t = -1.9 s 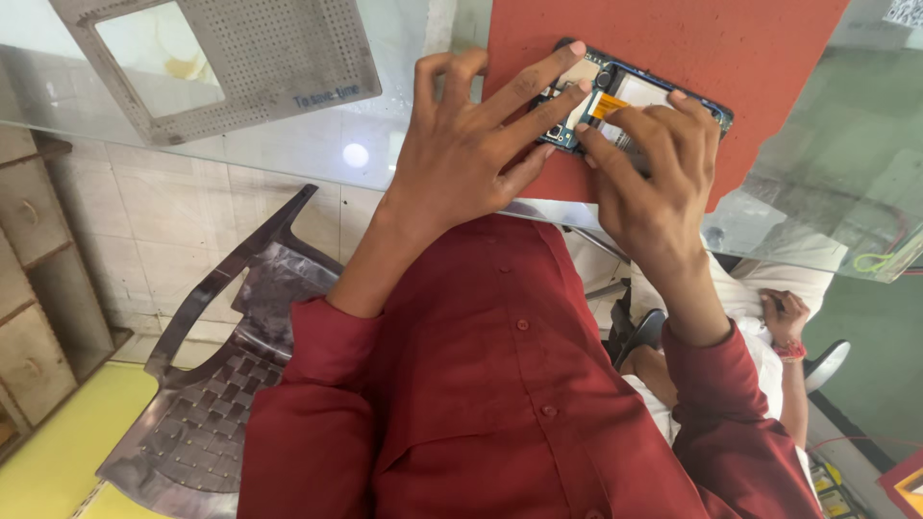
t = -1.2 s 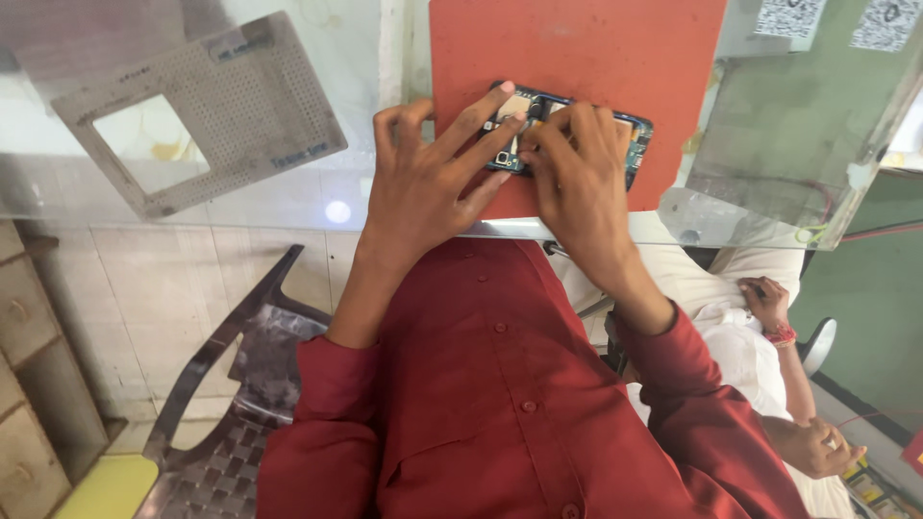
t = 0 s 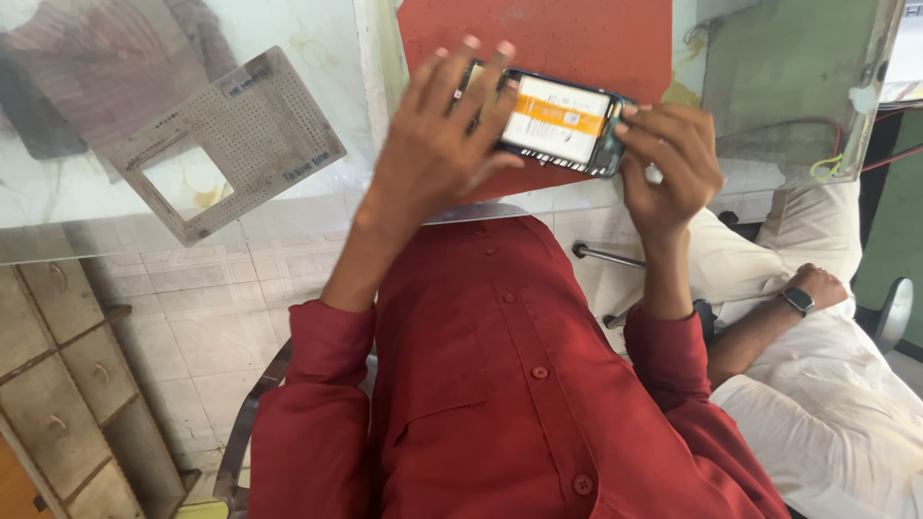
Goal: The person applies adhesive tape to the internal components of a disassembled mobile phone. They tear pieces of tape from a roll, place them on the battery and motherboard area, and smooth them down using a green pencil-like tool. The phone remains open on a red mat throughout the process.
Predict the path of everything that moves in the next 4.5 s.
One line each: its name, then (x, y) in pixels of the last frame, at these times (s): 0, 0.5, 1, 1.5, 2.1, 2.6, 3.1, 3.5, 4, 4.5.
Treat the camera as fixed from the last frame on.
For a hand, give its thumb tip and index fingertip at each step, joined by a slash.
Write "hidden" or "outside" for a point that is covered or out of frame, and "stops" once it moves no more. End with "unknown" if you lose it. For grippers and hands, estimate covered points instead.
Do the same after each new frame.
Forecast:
opened mobile phone: (539, 117) (502, 139) (526, 119) (501, 89) (506, 89) (508, 91) (504, 89) (525, 105) stops
brown tape roll: hidden hidden hidden outside outside (871, 343) (880, 370) outside hidden (437, 239)
left hand: (519, 162)/(507, 87) (550, 185)/(560, 160) (490, 161)/(510, 55) (500, 138)/(483, 38) (503, 133)/(483, 34) (504, 130)/(483, 33) (502, 129)/(483, 32) (575, 243)/(596, 197) (537, 273)/(536, 250) (511, 270)/(507, 242)
right hand: (629, 144)/(624, 132) (573, 185)/(578, 180) (539, 126)/(537, 106) (706, 241)/(710, 238) (758, 297)/(757, 296) (726, 283)/(723, 282) (729, 293)/(726, 291) (644, 244)/(649, 240) (538, 258)/(562, 221) (516, 268)/(521, 252)

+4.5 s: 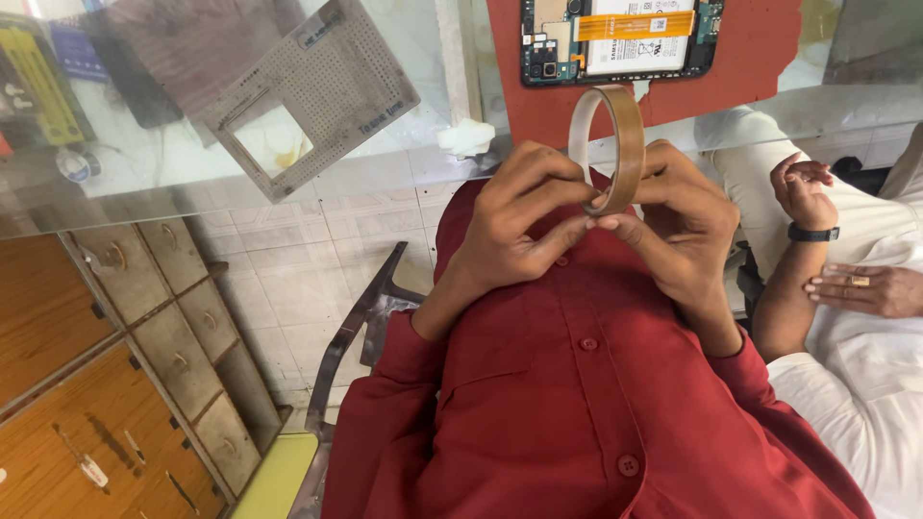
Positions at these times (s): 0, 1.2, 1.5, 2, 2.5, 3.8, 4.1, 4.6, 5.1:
brown tape roll: hidden hidden hidden (701, 171) (728, 208) hidden hidden (766, 185) (815, 205)
left hand: (594, 223)/(591, 193) (600, 196)/(591, 189) (594, 190)/(586, 189) (591, 168)/(572, 173) (581, 207)/(586, 179) (595, 221)/(614, 192) (582, 216)/(599, 195) (534, 173)/(542, 173) (562, 174)/(574, 163)
right hand: (600, 221)/(607, 204) (617, 196)/(635, 171) (588, 206)/(609, 168) (605, 201)/(619, 166) (613, 204)/(607, 180) (627, 207)/(627, 191) (617, 211)/(616, 198) (565, 193)/(569, 186) (574, 185)/(582, 176)

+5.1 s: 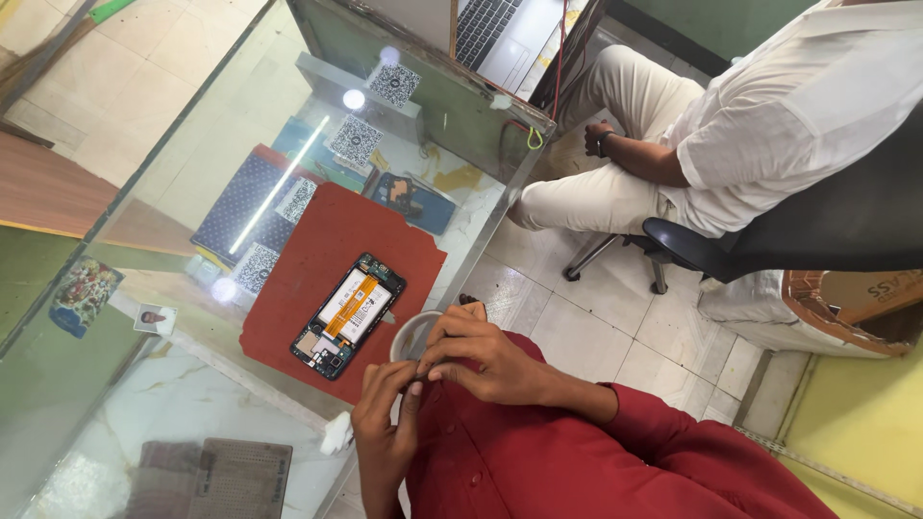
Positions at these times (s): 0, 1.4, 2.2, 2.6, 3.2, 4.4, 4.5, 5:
brown tape roll: (423, 346) (418, 326) (424, 324) (438, 311) (431, 304) (429, 292) (428, 285) (424, 281)
left hand: (421, 381)/(421, 368) (406, 367)/(390, 358) (408, 358)/(397, 359) (431, 344)/(415, 347) (424, 336)/(407, 341) (401, 322)/(394, 329) (391, 313)/(386, 319) (422, 283)/(414, 285)
right hand: (430, 380)/(425, 373) (425, 372)/(431, 360) (433, 364)/(434, 354) (452, 351)/(453, 336) (460, 334)/(456, 318) (467, 310)/(462, 297) (473, 292)/(465, 283) (465, 229)/(454, 221)

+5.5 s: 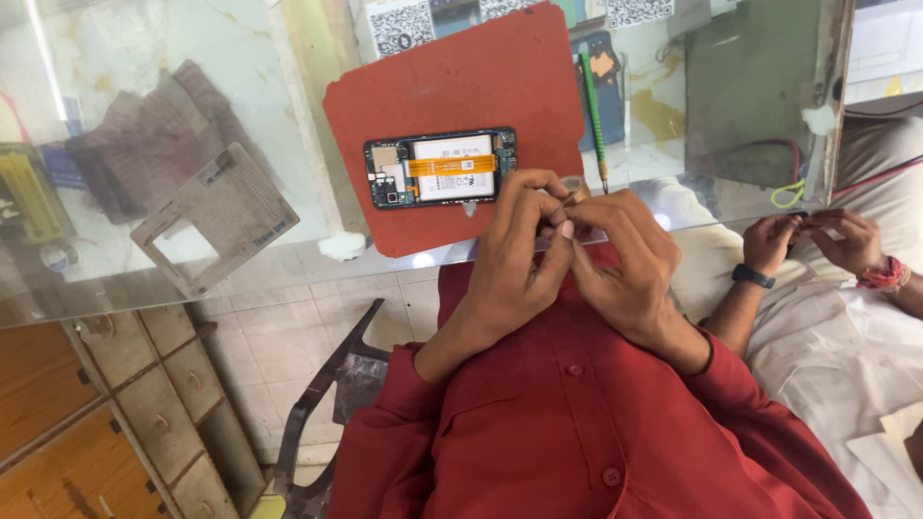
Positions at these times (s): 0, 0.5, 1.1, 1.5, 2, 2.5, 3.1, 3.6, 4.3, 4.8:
brown tape roll: (567, 205) (589, 233) (565, 293) (597, 270) (602, 247) stops
green craft knife: (594, 115) (594, 115) (594, 115) (594, 115) (594, 115) (594, 115) (594, 115) (594, 115) (594, 115) (650, 169)
small brown tape strip: hidden hidden hidden (618, 252) (606, 235) (604, 224) (601, 214) (601, 204) (601, 211) (601, 211)
left hand: (568, 224)/(556, 220) (587, 292)/(573, 241) (578, 330)/(566, 291) (616, 275)/(611, 267) (618, 248)/(612, 250) (611, 242)/(608, 244) stops
right hand: (565, 221)/(573, 211) (606, 241)/(616, 236) (609, 272)/(611, 264) (627, 217)/(630, 221) (632, 196)/(615, 193) (629, 189)/(617, 190) (614, 186)/(609, 190) (596, 198)/(653, 157) (624, 142)/(655, 149) (657, 150)/(672, 169)

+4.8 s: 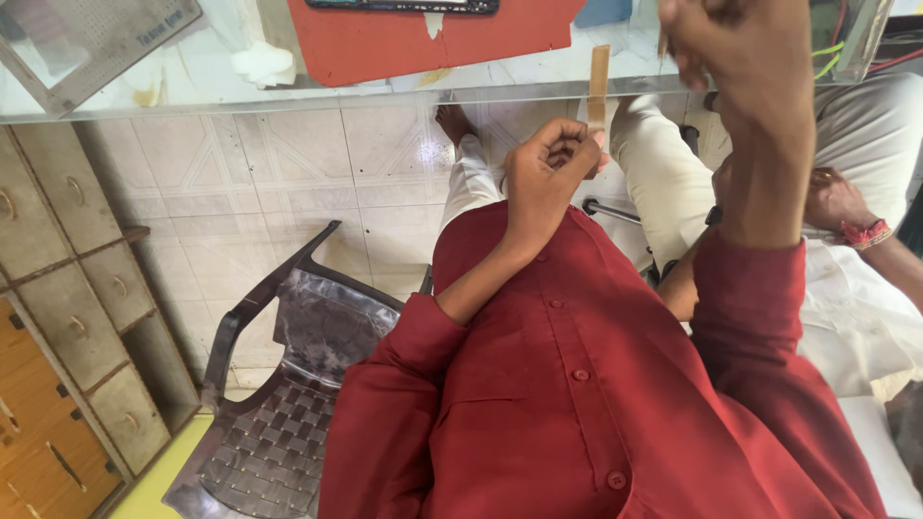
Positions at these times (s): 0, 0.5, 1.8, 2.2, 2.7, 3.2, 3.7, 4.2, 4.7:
brown tape roll: (590, 147) (592, 144) (591, 140) (593, 146) (504, 110) hidden hidden hidden hidden
green craft knife: (655, 46) (718, 84) (699, 77) (723, 73) (776, 49) (744, 9) outside stops
left hand: (597, 140)/(596, 140) (601, 133)/(598, 142) (600, 129)/(596, 141) (607, 141)/(601, 155) (540, 104)/(523, 122) (527, 4)/outside (514, 7)/outside (499, 66)/(504, 36) (476, 118)/(482, 80)
right hand: (671, 21)/(683, 50) (655, 85)/(663, 75) (633, 95)/(638, 86) (662, 91)/(662, 83) (718, 62)/(724, 48) outside outside (620, 58)/(625, 34) (624, 56)/(620, 57)

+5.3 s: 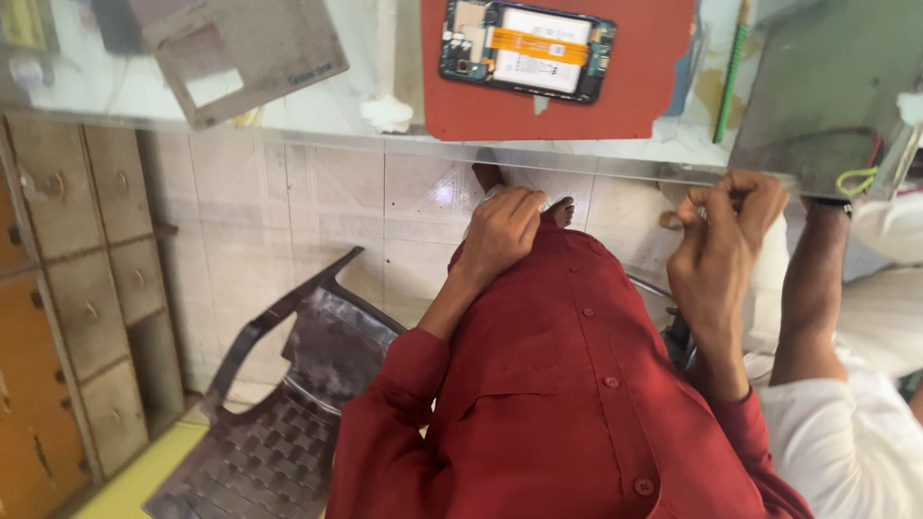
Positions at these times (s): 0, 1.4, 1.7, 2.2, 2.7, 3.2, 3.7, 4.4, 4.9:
small brown tape strip: (671, 221) (522, 114) (516, 107) (525, 73) outside outside (528, 46) (499, 46) (497, 47)
left hand: (536, 208)/(540, 196) (536, 129)/(533, 111) (537, 132)/(533, 114) (529, 120)/(513, 91) (493, 136)/(490, 111) (521, 128)/(510, 79) (521, 122)/(503, 76) (523, 115)/(501, 68) (515, 116)/(511, 61)
right hand: (690, 215)/(687, 214) (547, 129)/(562, 100) (550, 127)/(546, 106) (564, 83)/(567, 69) (681, 2)/outside (642, 7)/outside (561, 49)/(565, 34) (531, 59)/(535, 43) (528, 58)/(534, 40)

